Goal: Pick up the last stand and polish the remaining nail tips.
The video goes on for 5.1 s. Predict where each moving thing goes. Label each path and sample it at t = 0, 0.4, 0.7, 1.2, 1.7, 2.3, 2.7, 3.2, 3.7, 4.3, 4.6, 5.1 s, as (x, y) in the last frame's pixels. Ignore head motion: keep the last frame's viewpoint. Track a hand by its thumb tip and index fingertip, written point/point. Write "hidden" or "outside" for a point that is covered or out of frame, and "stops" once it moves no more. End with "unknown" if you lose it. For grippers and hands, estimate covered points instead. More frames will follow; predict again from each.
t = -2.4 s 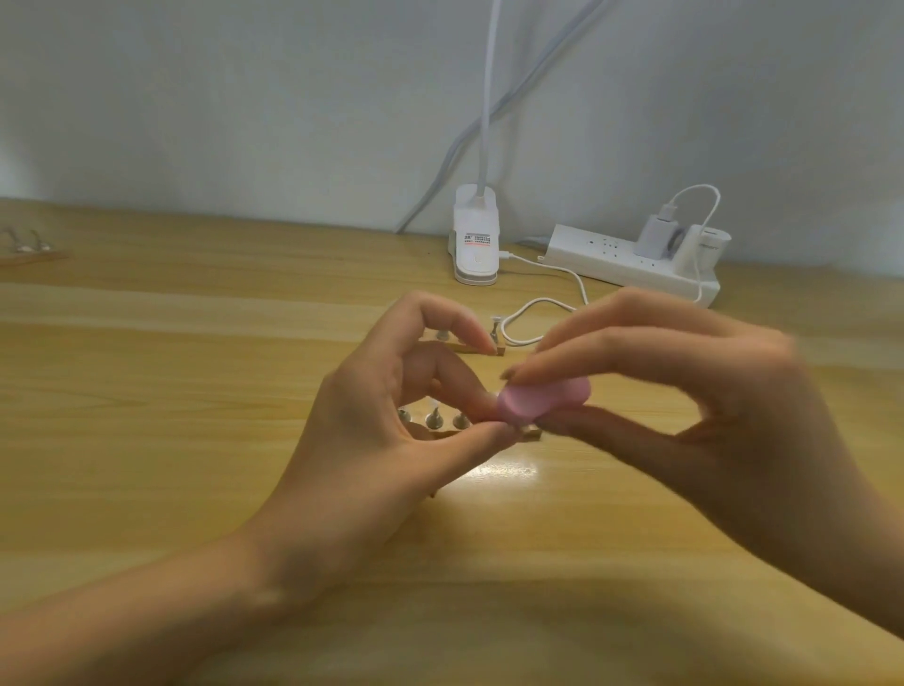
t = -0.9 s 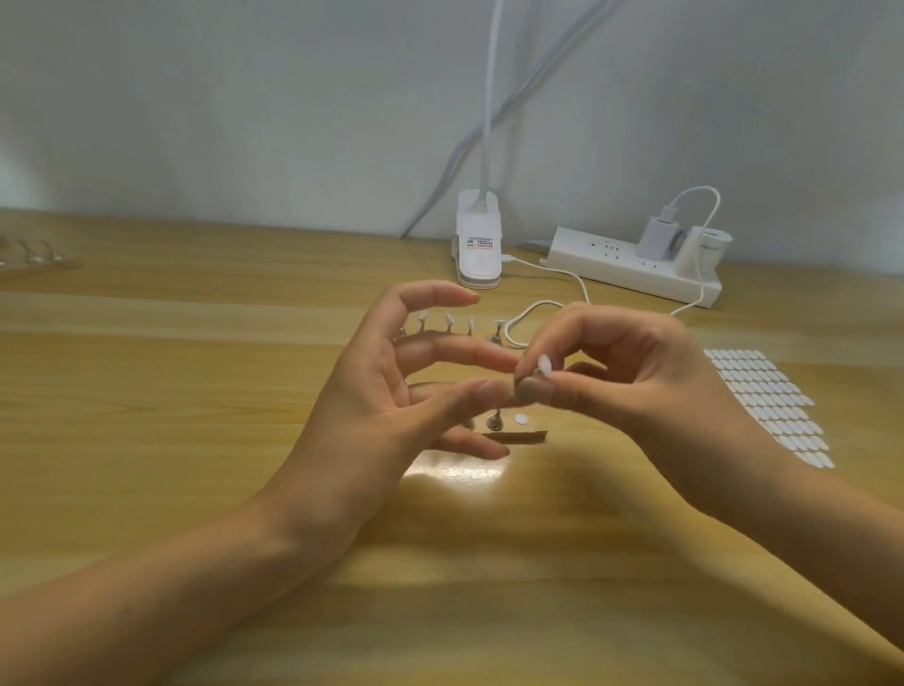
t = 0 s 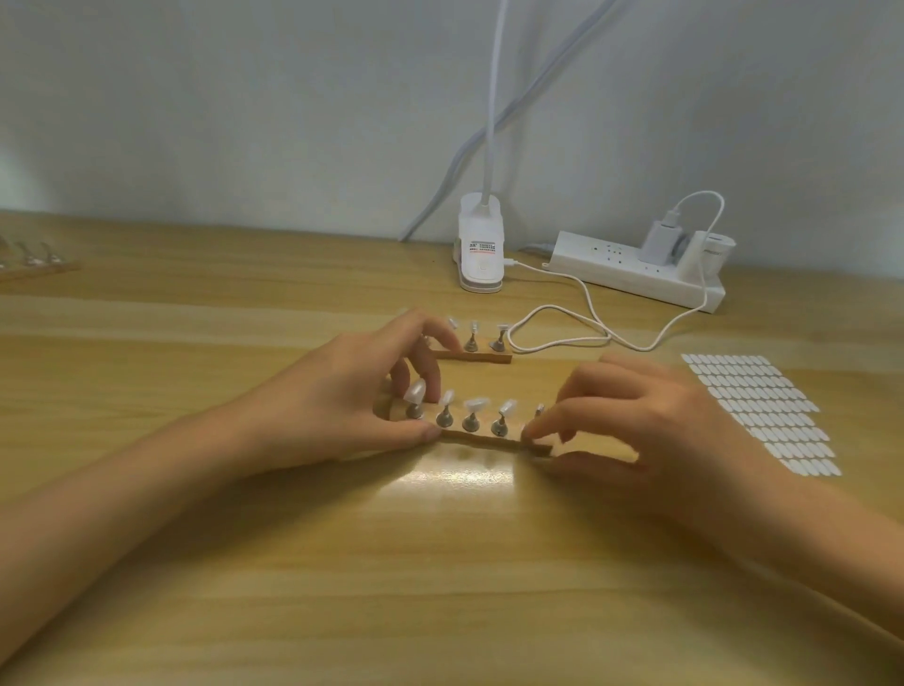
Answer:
wooden nail tip stand: (473, 436) (453, 409) (458, 411) (468, 415) (449, 408) (446, 410) (447, 413) (453, 417) hidden hidden hidden hidden
nail tip on metal holder: (538, 414) (527, 400) (518, 388) (499, 363) (526, 374) (504, 373) (504, 375) (511, 384) hidden hidden hidden hidden
left hand: (449, 436)/(466, 354) (447, 425)/(448, 330) (524, 407)/(518, 405) (499, 367)/(516, 382) (417, 437)/(414, 360) (413, 443)/(421, 391) (411, 444)/(419, 395) (417, 455)/(421, 385) unknown
right hand: (539, 460)/(534, 439) (521, 452)/(524, 445) (513, 403)/(524, 393) (497, 368)/(494, 346) (521, 386)/(530, 373) (505, 378)/(507, 369) (504, 379)/(506, 374) (501, 419)/(493, 327) unknown

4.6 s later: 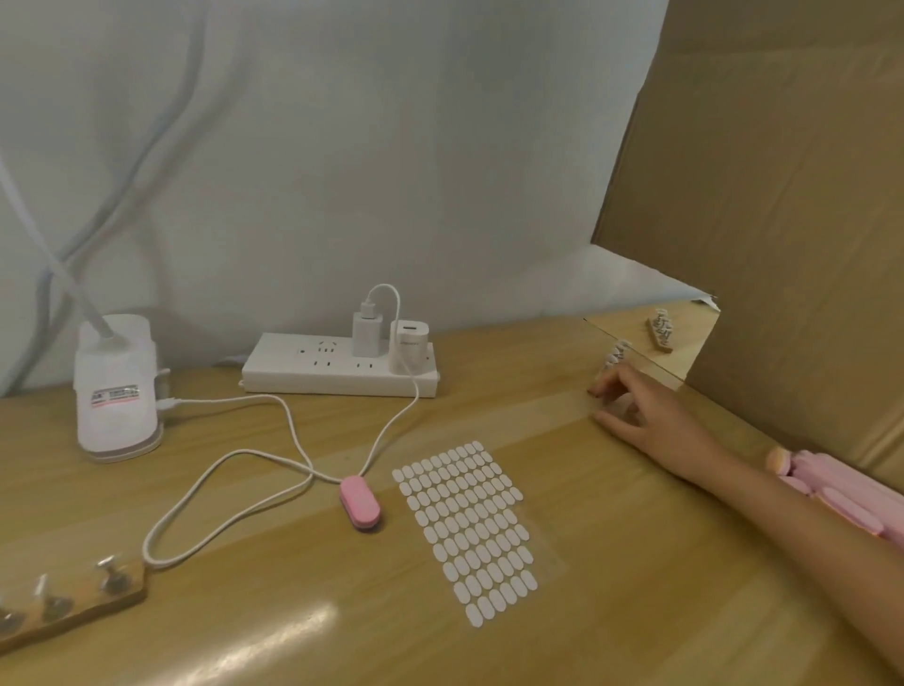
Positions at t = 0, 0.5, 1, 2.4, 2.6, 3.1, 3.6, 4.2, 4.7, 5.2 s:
pink and purple nail buffer: (360, 501) (360, 501) hidden outside outside outside outside outside outside outside
wooden nail tip stand: (49, 611) (49, 611) hidden outside stops
nail tip on metal holder: (6, 614) (6, 614) hidden outside stops
nail tip on metal holder: (52, 598) (52, 598) hidden hidden hidden outside stops

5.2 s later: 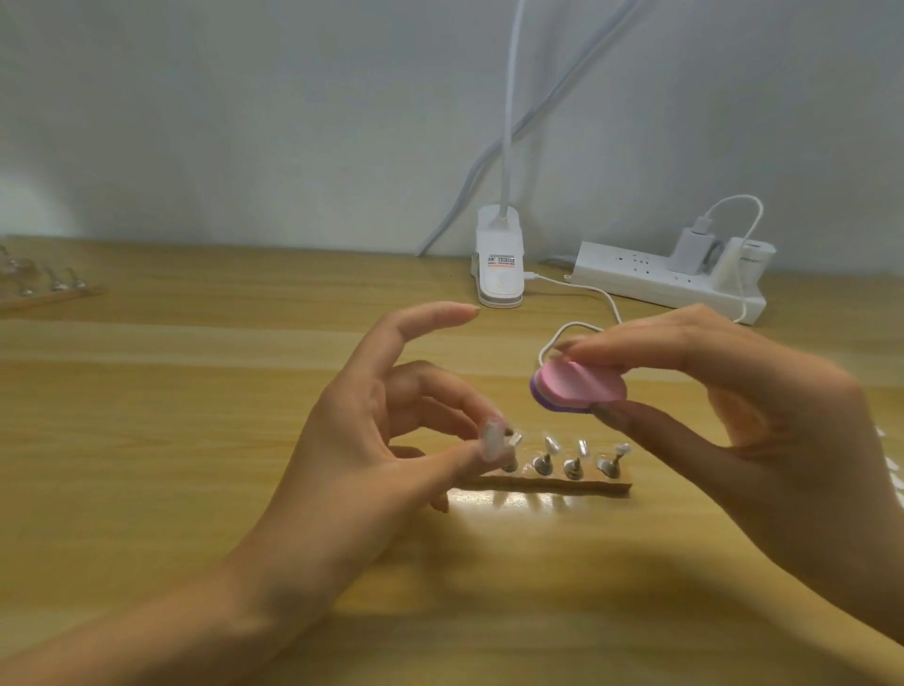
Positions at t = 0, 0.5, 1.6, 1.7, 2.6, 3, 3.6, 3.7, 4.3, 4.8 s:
pink and purple nail buffer: (578, 385) (517, 447) (540, 432) (527, 457) (529, 457) (537, 444) (627, 334) (625, 339) (623, 381) (610, 410)
nail tip on metal holder: (513, 453) (513, 453) (513, 453) (513, 453) (513, 453) (513, 453) (513, 453) (522, 455) (529, 450) (561, 456)
left hand: (535, 451)/(488, 300) (538, 456)/(495, 312) (542, 455)/(500, 321) (538, 459)/(502, 322) (542, 453)/(513, 345) (540, 459)/(519, 356) (511, 477)/(525, 349) (529, 469)/(537, 350) (537, 448)/(576, 316) (574, 470)/(548, 295)
right hand: (598, 407)/(579, 343) (562, 435)/(530, 402) (547, 450)/(532, 413) (552, 451)/(525, 423) (560, 450)/(533, 419) (559, 443)/(538, 410) (643, 352)/(633, 304) (641, 355)/(630, 310) (645, 391)/(624, 346) (627, 422)/(608, 367)

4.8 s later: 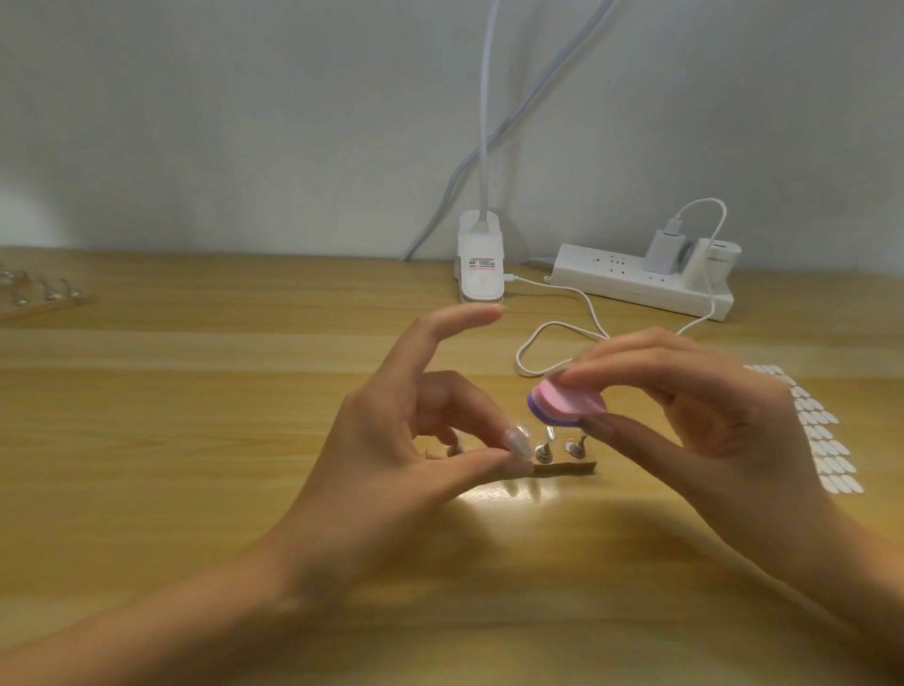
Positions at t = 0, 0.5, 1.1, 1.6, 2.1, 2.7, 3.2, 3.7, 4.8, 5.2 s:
pink and purple nail buffer: (566, 403) (518, 455) (532, 420) (528, 446) (570, 393) (538, 427) (533, 425) (614, 327) (606, 372) (559, 420)
nail tip on metal holder: (517, 444) (518, 444) (519, 445) (504, 429) (488, 414) hidden hidden (501, 404) (496, 463) (496, 463)
nail tip on metal holder: (518, 449) (518, 449) (518, 449) (518, 449) (518, 449) (518, 449) (518, 449) (518, 449) (534, 435) (533, 438)
left hand: (535, 458)/(509, 299) (536, 439)/(499, 313) (537, 435)/(502, 315) (528, 448)/(496, 331) (528, 427)/(482, 332) (554, 443)/(499, 334) (560, 438)/(503, 338) (521, 405)/(500, 315) (529, 436)/(558, 334) (546, 437)/(515, 330)
right hand: (582, 413)/(564, 364) (541, 446)/(527, 413) (555, 429)/(530, 390) (560, 427)/(539, 392) (586, 402)/(573, 359) (560, 433)/(536, 399) (553, 432)/(538, 388) (617, 348)/(620, 287) (619, 374)/(605, 334) (572, 419)/(556, 389)

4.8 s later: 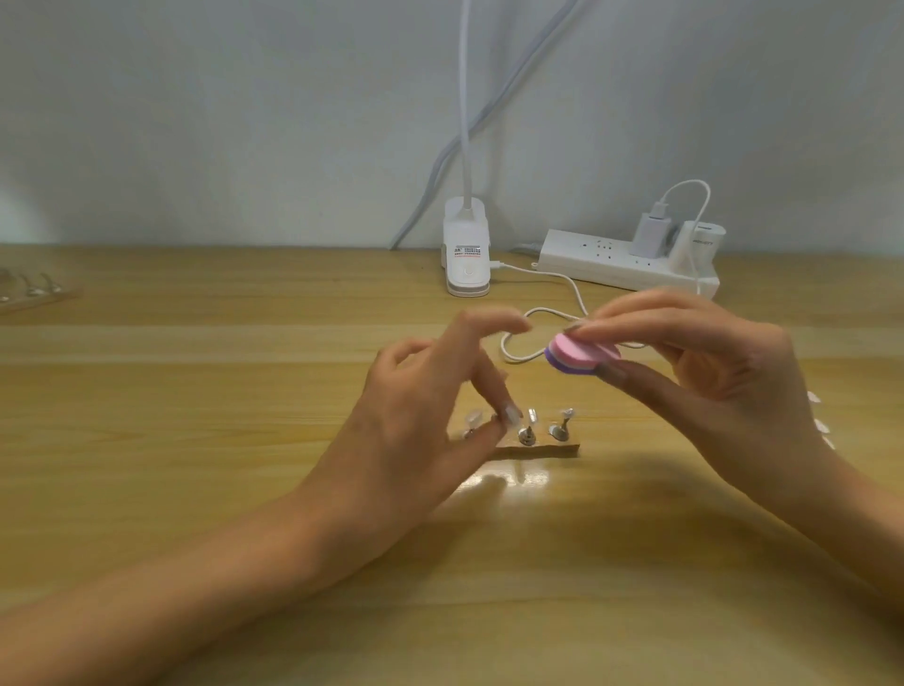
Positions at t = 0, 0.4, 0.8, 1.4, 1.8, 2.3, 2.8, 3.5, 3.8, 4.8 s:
pink and purple nail buffer: (581, 354) (533, 402) (530, 397) (530, 403) (527, 414) (521, 439) (569, 351) (513, 436) (536, 380) (520, 436)
nail tip on metal holder: (510, 417) (508, 420) (505, 424) hidden hidden hidden (503, 387) (511, 404) (514, 412) hidden
left hand: (509, 419)/(534, 318) (520, 419)/(489, 314) (522, 422)/(480, 345) (519, 417)/(469, 355) (523, 420)/(469, 353) (530, 422)/(468, 359) (509, 398)/(461, 332) (535, 422)/(474, 328) (539, 415)/(475, 324) (547, 448)/(474, 368)
right hand: (594, 356)/(580, 316) (547, 401)/(530, 371) (541, 407)/(522, 377) (558, 399)/(535, 360) (562, 399)/(529, 367) (554, 416)/(527, 375) (587, 361)/(578, 311) (545, 406)/(521, 376) (554, 390)/(530, 362) (551, 411)/(532, 379)

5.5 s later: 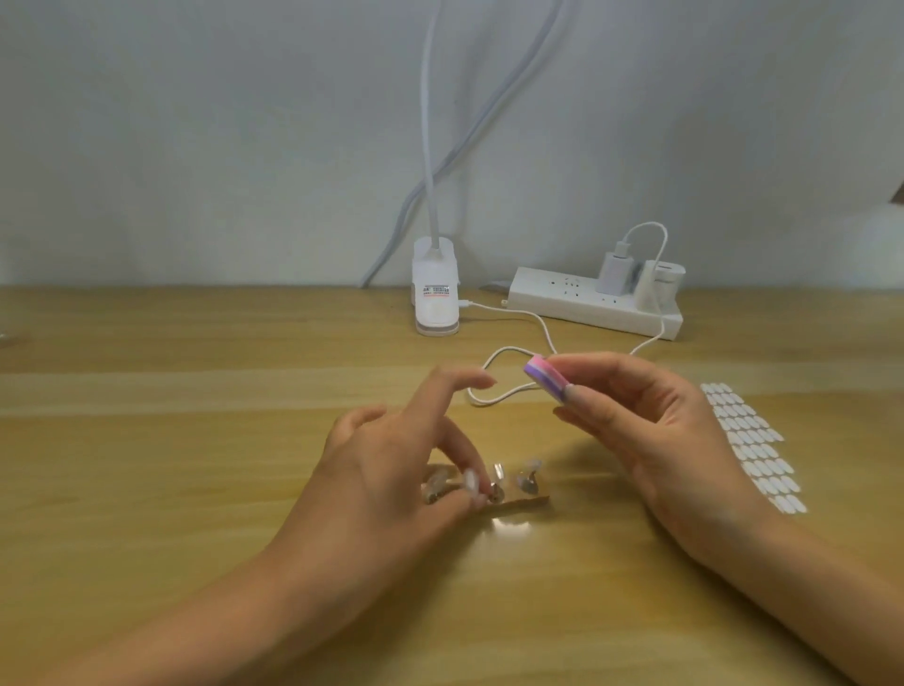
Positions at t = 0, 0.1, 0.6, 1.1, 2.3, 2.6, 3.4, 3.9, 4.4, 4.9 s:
pink and purple nail buffer: (549, 378) (548, 379) (533, 398) (530, 406) (478, 473) (480, 467) (479, 472) (484, 457) (529, 401) (483, 472)
wooden nail tip stand: (473, 502) (473, 502) (466, 492) (450, 494) (423, 504) stops
nail tip on metal holder: (472, 484) (468, 477) hidden hidden hidden (374, 489) stops
nail tip on metal holder: (497, 484) (497, 484) (478, 476) (448, 478) hidden hidden hidden (468, 487) (456, 462) hidden
left hand: (499, 485)/(515, 374) (489, 479)/(508, 372) (513, 470)/(529, 373) (453, 504)/(513, 373) (457, 478)/(419, 329) (450, 482)/(425, 340) (462, 478)/(423, 382) (464, 477)/(431, 380) (462, 469)/(425, 375) (463, 483)/(427, 362)
right hand: (569, 393)/(546, 358) (572, 395)/(546, 363) (543, 416)/(517, 388) (548, 428)/(508, 393) (499, 479)/(475, 435) (498, 482)/(474, 439) (492, 479)/(476, 443) (505, 478)/(476, 445) (543, 424)/(533, 367) (502, 473)/(482, 431)

